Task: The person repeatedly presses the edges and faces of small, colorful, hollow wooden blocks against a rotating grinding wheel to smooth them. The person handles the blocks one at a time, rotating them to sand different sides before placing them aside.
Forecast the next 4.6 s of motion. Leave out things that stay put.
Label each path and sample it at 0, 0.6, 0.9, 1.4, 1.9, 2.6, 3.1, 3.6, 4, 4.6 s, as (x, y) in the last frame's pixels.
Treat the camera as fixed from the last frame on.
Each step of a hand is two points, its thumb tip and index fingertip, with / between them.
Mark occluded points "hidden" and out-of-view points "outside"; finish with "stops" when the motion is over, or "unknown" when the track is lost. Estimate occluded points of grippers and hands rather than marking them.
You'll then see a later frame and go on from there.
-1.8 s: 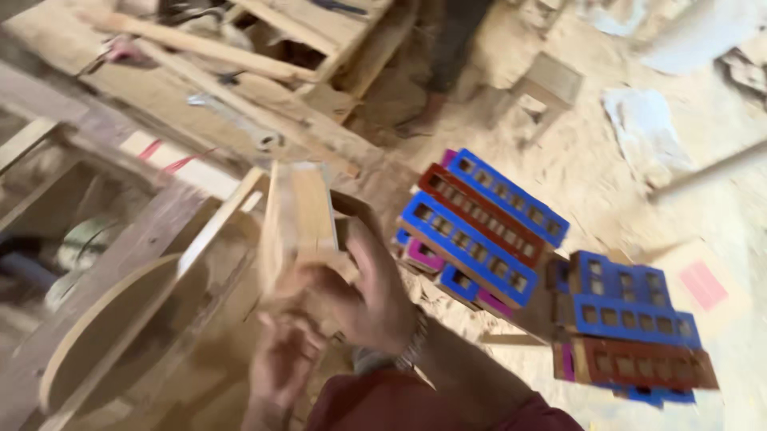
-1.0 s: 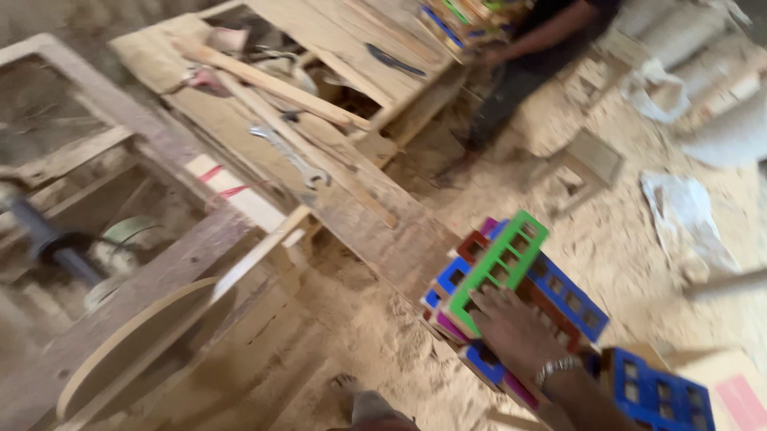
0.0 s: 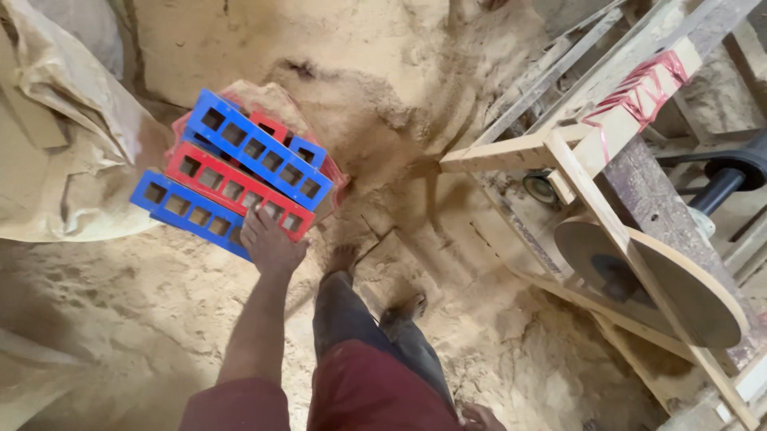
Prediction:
red hollow wooden block: (240, 192) (234, 167) (368, 272) (574, 397) (606, 275) (653, 344) outside outside (566, 353) (605, 397)
left hand: (308, 237)/(258, 207) (298, 218)/(262, 189) (413, 319)/(378, 268) (511, 363)/(501, 324) (552, 234)/(551, 230) (606, 309)/(593, 311) (638, 375)/(630, 373) (586, 411)/(596, 392) (595, 312)/(592, 329) (622, 358)/(610, 358)
right hand: (456, 386)/(452, 380) (476, 410)/(480, 389) (464, 401)/(472, 364) outside (667, 353)/(623, 344) (720, 422)/(677, 396) outside outside/(659, 415) (617, 326)/(583, 308) (661, 377)/(621, 362)

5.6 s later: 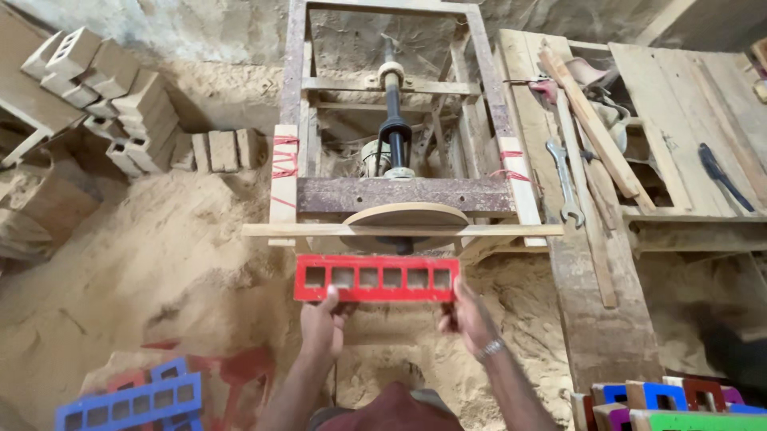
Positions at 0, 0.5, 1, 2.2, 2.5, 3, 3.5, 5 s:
red hollow wooden block: (376, 278) (349, 236) (447, 244) (398, 315) (388, 303) (448, 307) (480, 339) (423, 322)
left hand: (332, 290)/(329, 278) (315, 248)/(319, 241) (415, 255)/(413, 254) (384, 284)/(394, 291) (376, 273)/(383, 275) (437, 276)/(438, 276) (454, 300)/(456, 296) (407, 321)/(403, 300)
right hand: (457, 276)/(445, 283) (426, 232)/(414, 251) (521, 233)/(502, 247) (414, 266)/(396, 271) (399, 250)/(385, 266) (460, 260)/(448, 270) (467, 284)/(462, 292) (481, 340)/(475, 324)

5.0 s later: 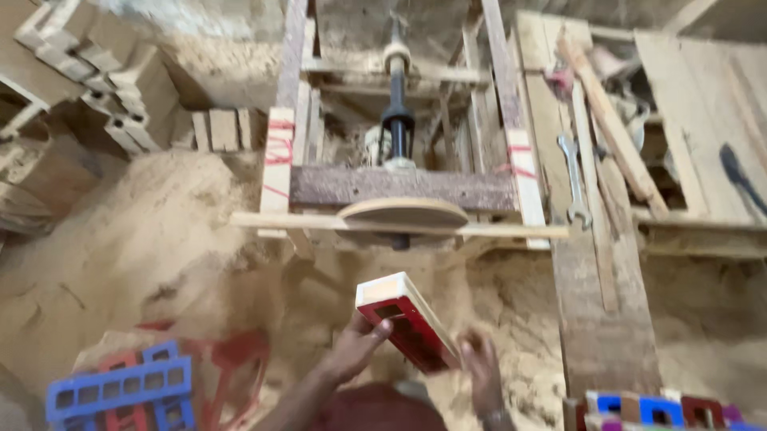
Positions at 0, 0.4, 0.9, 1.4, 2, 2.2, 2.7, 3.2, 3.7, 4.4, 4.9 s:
red hollow wooden block: (405, 321) (393, 336) (363, 307) (344, 296) (384, 338) (420, 300) (428, 276) (391, 324) (359, 303) (336, 274) (437, 350)
left hand: (388, 319)/(387, 297) (375, 350)/(366, 310) (313, 352)/(328, 354) (294, 325)/(309, 326) (316, 327)/(309, 293) (370, 277)/(369, 272) (383, 246)/(392, 249) (386, 292)/(380, 269) (306, 344)/(315, 344) (280, 298)/(296, 303) (350, 385)/(361, 371)
right hand: (465, 342)/(461, 324) (409, 330)/(411, 301) (405, 245)/(398, 251) (393, 235)/(395, 253) (449, 332)/(441, 326) (478, 314)/(467, 311) (481, 281)/(474, 288) (423, 326)/(426, 305) (418, 247)/(408, 251) (398, 230)/(390, 238) (511, 318)/(491, 296)

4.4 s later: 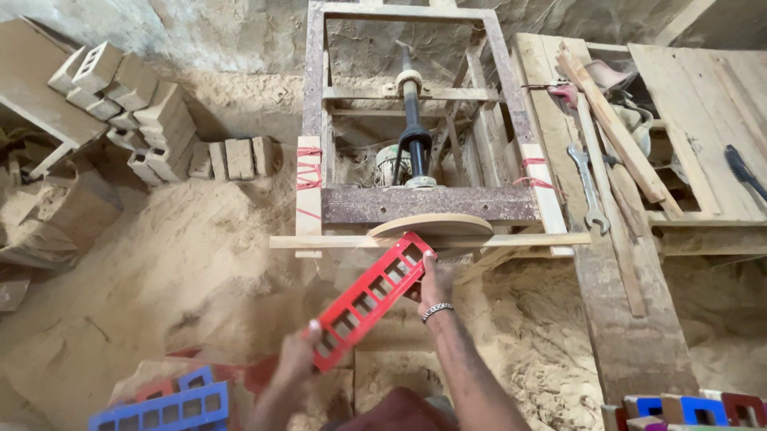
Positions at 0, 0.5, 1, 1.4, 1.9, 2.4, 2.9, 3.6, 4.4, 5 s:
red hollow wooden block: (369, 300) (482, 373) (541, 394) (434, 347) (394, 260) (390, 245) (473, 249) (627, 354) outside hidden
left hand: (316, 327)/(331, 331) (399, 413)/(411, 397) (457, 420)/(465, 420) (382, 384)/(372, 363) (360, 270)/(369, 273) (363, 248)/(368, 249) (452, 247)/(457, 252) (555, 312)/(578, 332) outside (378, 372)/(373, 373)
right hand: (427, 255)/(419, 263) (550, 337)/(528, 316) (652, 410)/(610, 374) (526, 348)/(497, 333) (470, 256)/(455, 251) (459, 244)/(448, 246) (547, 248)/(532, 248) outside/(686, 394) outside (514, 387)/(511, 366)

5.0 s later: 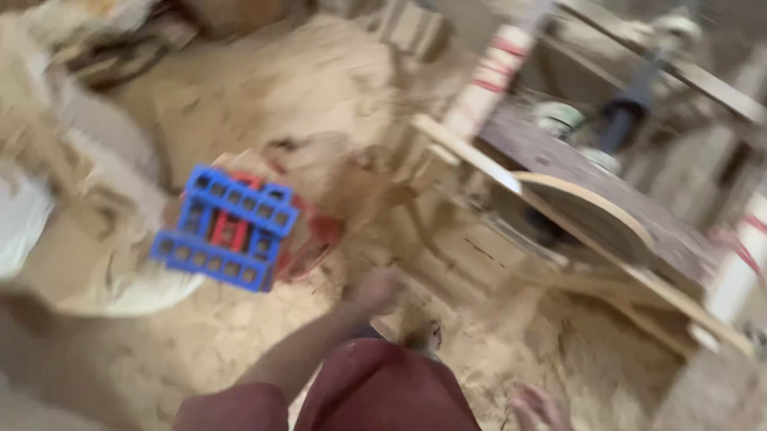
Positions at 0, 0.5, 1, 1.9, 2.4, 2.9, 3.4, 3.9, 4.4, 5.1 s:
blue hollow wooden block: (241, 199) (166, 211) (195, 234) (493, 279) (478, 206) (598, 285) (634, 367) (480, 349) (484, 306) (553, 333)
left hand: (402, 301)/(396, 298) (253, 246)/(220, 233) (275, 267)/(251, 260) (449, 260)/(444, 254) (434, 199)/(434, 200) (558, 275)/(549, 285) (540, 333)/(531, 335) (491, 302)/(493, 305) (495, 254)/(489, 269) (567, 283)/(561, 296)
right hand: (517, 404)/(528, 384) (410, 376)/(418, 365) (378, 368)/(383, 350) (574, 331)/(545, 321) (558, 255)/(531, 273) (687, 338)/(652, 355) outside/(732, 426) (539, 310)/(518, 298) (527, 261)/(499, 258) (597, 294)/(565, 291)

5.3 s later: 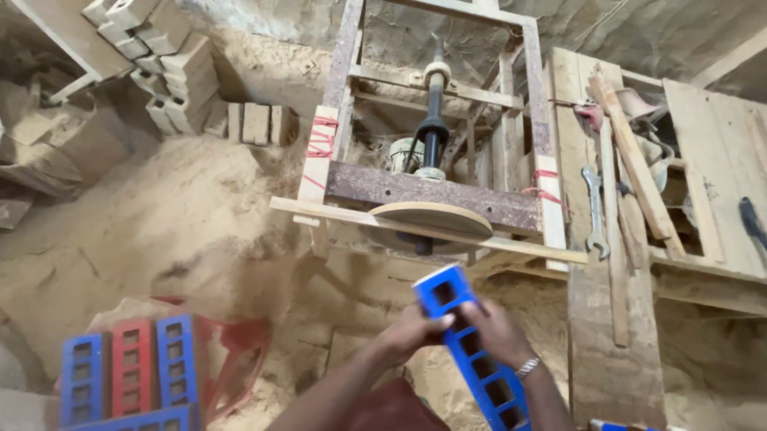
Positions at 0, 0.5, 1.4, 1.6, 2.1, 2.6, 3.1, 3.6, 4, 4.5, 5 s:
blue hollow wooden block: (475, 353) (390, 273) (445, 247) (483, 248) (498, 312) (415, 324) (425, 306) (478, 312) (461, 352) (389, 349) (421, 336)
left hand: (449, 316)/(451, 303) (352, 275)/(349, 266) (419, 250)/(415, 249) (459, 252)/(450, 249) (442, 328)/(431, 324) (410, 280)/(417, 289) (419, 263)/(422, 275) (472, 267)/(469, 276) (432, 325)/(434, 315) (321, 337)/(334, 321) (356, 340)/(367, 330)
right hand: (464, 300)/(461, 299) (471, 283)/(452, 302) (522, 251)/(506, 271) (561, 253)/(545, 275) (567, 309)/(565, 308) (440, 277)/(421, 281) (445, 260)/(425, 268) (497, 266)/(477, 278) (457, 319)/(463, 314) outside/(481, 360) (515, 377)/(499, 340)

